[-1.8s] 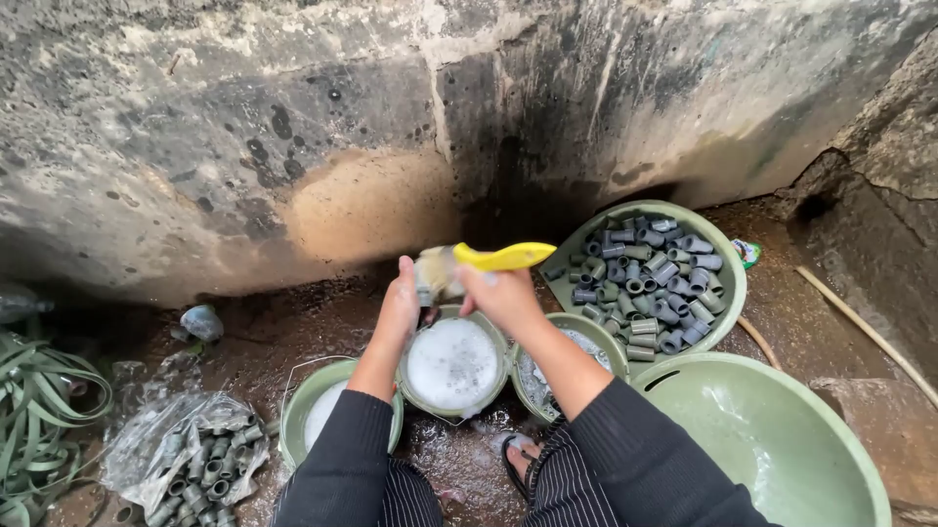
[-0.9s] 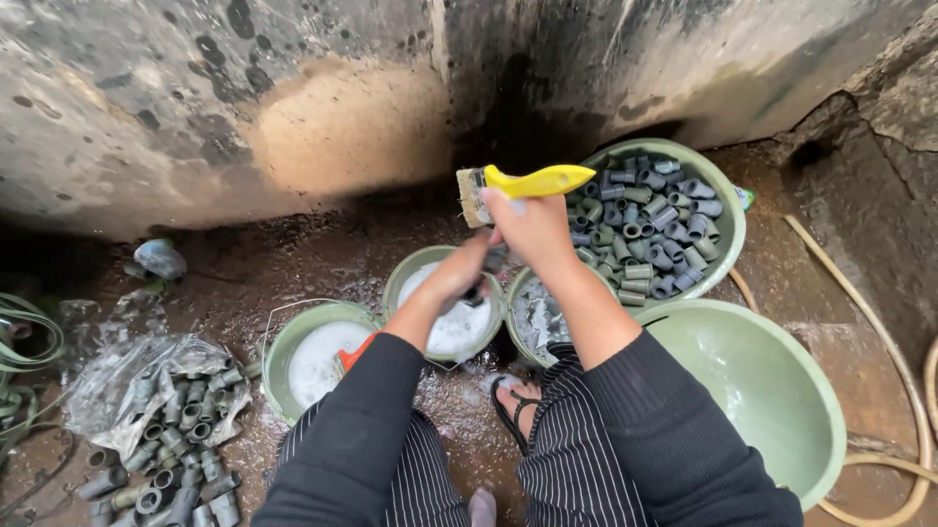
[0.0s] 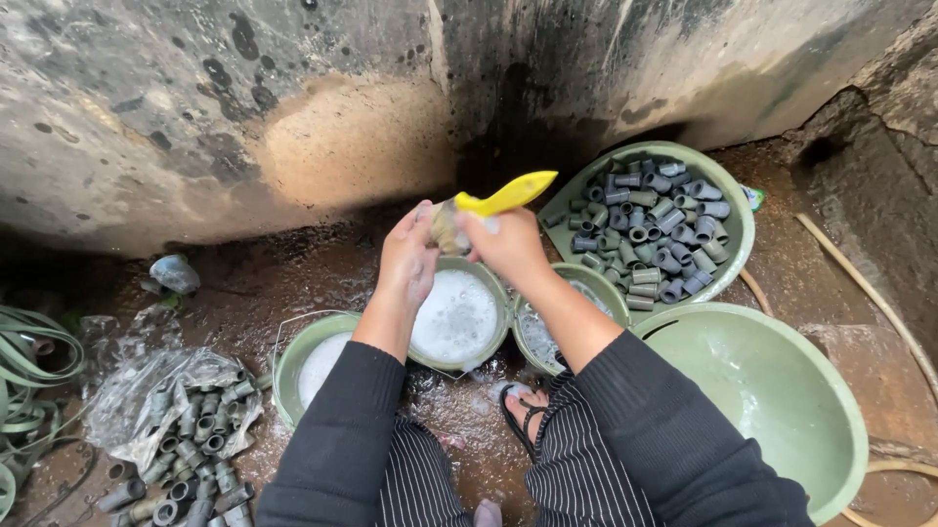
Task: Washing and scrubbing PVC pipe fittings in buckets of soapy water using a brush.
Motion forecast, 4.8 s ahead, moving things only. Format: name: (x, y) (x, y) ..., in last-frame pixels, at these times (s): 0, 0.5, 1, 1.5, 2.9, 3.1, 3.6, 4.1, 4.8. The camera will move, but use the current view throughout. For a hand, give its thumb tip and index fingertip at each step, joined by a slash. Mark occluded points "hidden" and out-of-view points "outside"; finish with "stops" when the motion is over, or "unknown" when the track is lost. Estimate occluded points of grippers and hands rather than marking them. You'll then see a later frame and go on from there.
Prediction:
yellow-handled paintbrush: (494, 203) (464, 236) (460, 277) (464, 319) stops
small gray threaded PVC fitting: (432, 222) (420, 232) (419, 250) (519, 299) hidden hidden hidden hidden hidden
gray PVC coupling: hidden hidden hidden hidden hidden hidden (559, 352) (594, 325) (679, 254)
left hand: (426, 211)/(428, 203) (405, 226)/(429, 221) (407, 219)/(419, 225) (526, 282)/(515, 275) (517, 291)/(513, 288) (543, 309)/(545, 299) (555, 338)/(543, 321) (565, 342)/(557, 346) (566, 341)/(558, 344)
right hand: (464, 220)/(475, 214) (446, 256)/(457, 250) (464, 283)/(483, 254) (562, 279)/(577, 271) (559, 335)/(559, 321) (556, 327)/(560, 308) (557, 364)/(551, 341) (598, 340)/(601, 312) (685, 240)/(685, 244)

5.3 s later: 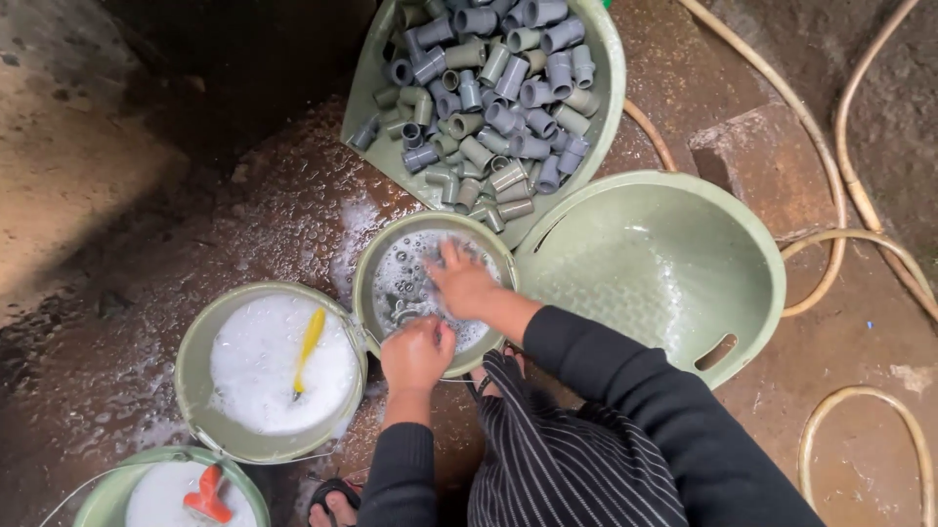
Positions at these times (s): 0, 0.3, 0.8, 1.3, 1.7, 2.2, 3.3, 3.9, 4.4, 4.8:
dark gray PVC fitting: hidden (448, 300) (464, 309) (573, 150) (573, 150) (573, 150) hidden hidden hidden hidden
blue-gray PVC socket: hidden hidden hidden hidden (444, 312) (455, 302) (544, 157) stops
right hand: (440, 299)/(421, 262) (460, 332)/(444, 289) (485, 302)/(505, 280) (509, 185)/(503, 151) (447, 320)/(420, 271) (471, 316)/(450, 299) (445, 328)/(423, 278) (459, 306)/(454, 293) (478, 203)/(461, 198) (443, 327)/(419, 287)

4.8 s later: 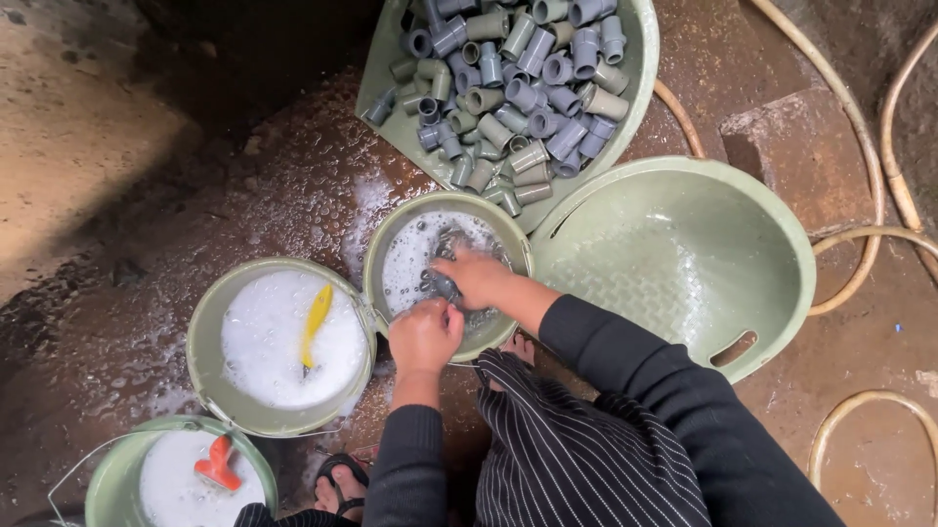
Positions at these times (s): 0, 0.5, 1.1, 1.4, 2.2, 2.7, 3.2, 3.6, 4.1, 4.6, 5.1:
long blue PVC fitting: (441, 284) (474, 281) (503, 189) stops
gray-green PVC socket: hidden hidden hidden hidden (458, 279) (520, 161) hidden hidden hidden hidden hidden
gray PVC socket: hidden hidden hidden hidden hidden hidden hidden (455, 282) (538, 146) hidden hidden
right hand: (456, 310)/(432, 268) (468, 292)/(460, 272) (512, 220)/(526, 205) (514, 182)/(525, 180) (457, 299)/(448, 272) (528, 152)/(521, 137) (469, 304)/(443, 256) (468, 286)/(462, 281) (549, 140)/(546, 138) (459, 293)/(425, 261) (472, 290)/(457, 262)

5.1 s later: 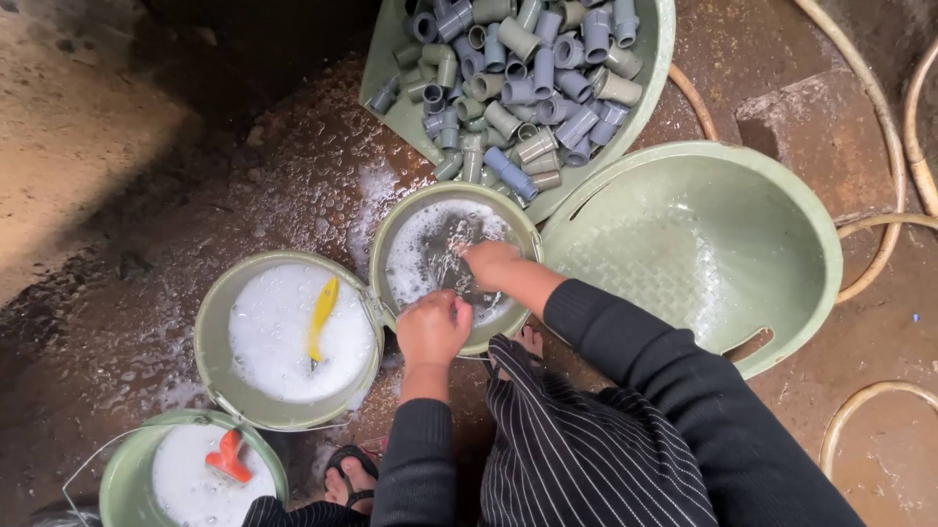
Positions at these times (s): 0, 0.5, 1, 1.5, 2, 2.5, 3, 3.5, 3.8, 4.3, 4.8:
small blue PVC adapter: hidden (494, 271) (725, 257) stops
gray-green PVC adapter: hidden (477, 254) (728, 274) stops
light blue-gray PVC adapter: hidden hidden hidden hidden (497, 281) (573, 252) (634, 229) stops
olive-gray PVC adapter: hidden hidden hidden hidden (522, 286) (622, 264) (722, 242) stops
gray PVC adapter: hidden hidden hidden hidden hidden hidden hidden hidden hidden (508, 275) (605, 249)
small dark gray PVC adapter: hidden hidden hidden hidden hidden hidden hidden hidden hidden (483, 294) (569, 281)
left hand: (460, 303)/(453, 314) (460, 305)/(453, 314) (461, 303)/(453, 311) (460, 304)/(453, 317) (461, 300)/(454, 313) (461, 302)/(454, 314) (457, 294)/(456, 290) (465, 296)/(455, 301) (465, 294)/(455, 306) stops
right hand: (479, 284)/(464, 256) (490, 289)/(466, 234) (536, 244)/(540, 209) (453, 284)/(465, 283) (490, 279)/(478, 272) (612, 257)/(618, 220) (463, 310)/(449, 299) (455, 292)/(459, 298) (463, 287)/(467, 293) (503, 284)/(483, 274) (641, 237)/(674, 202)

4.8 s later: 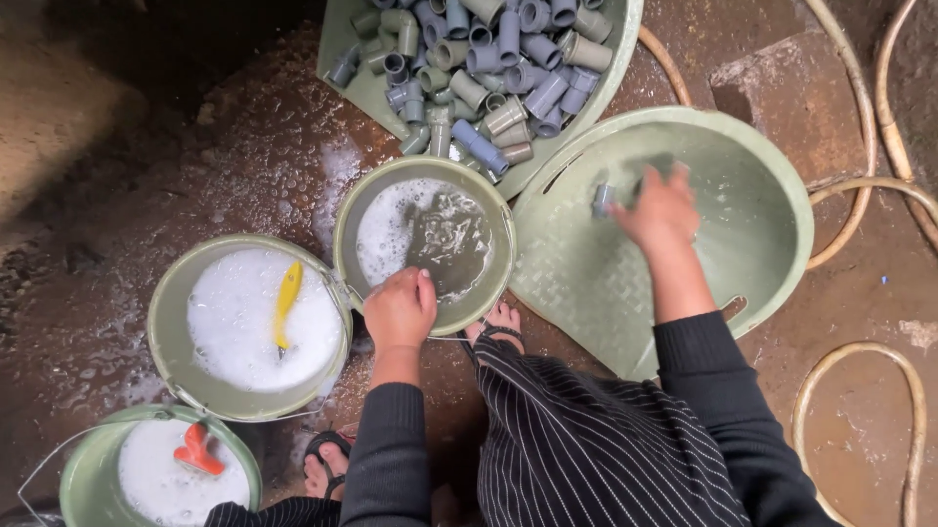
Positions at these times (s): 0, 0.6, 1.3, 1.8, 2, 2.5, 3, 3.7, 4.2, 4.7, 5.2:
gray PVC adapter: (573, 222) (666, 195) stops
small dark gray PVC adapter: (534, 256) (623, 239) stops
blue-gray PVC adapter: hidden hidden hidden hidden hidden hidden hidden (450, 251) (617, 225) (667, 179) (667, 179)
brown PVC adapter: hidden hidden hidden hidden hidden hidden hidden (480, 273) (631, 252) (590, 237) (590, 237)
right hand: (611, 209)/(644, 172) (452, 288)/(448, 271) (434, 307)/(430, 264) (433, 241)/(415, 227) (441, 279)/(401, 256) (423, 293)/(401, 265) (446, 296)/(442, 280) (452, 225)/(445, 250) (637, 212)/(615, 209) (417, 267)/(400, 224) (424, 272)/(429, 270)

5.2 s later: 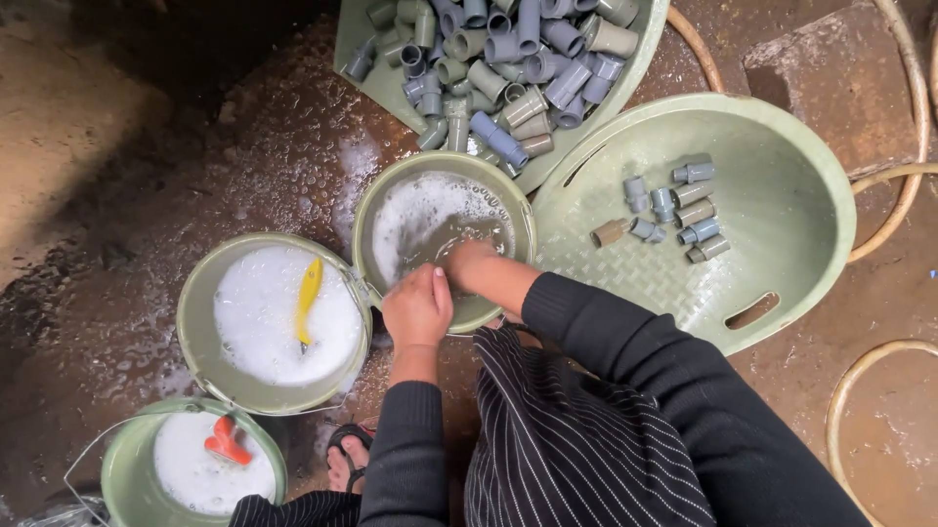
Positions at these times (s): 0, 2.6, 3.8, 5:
left hand: (440, 272)/(435, 289) outside outside outside

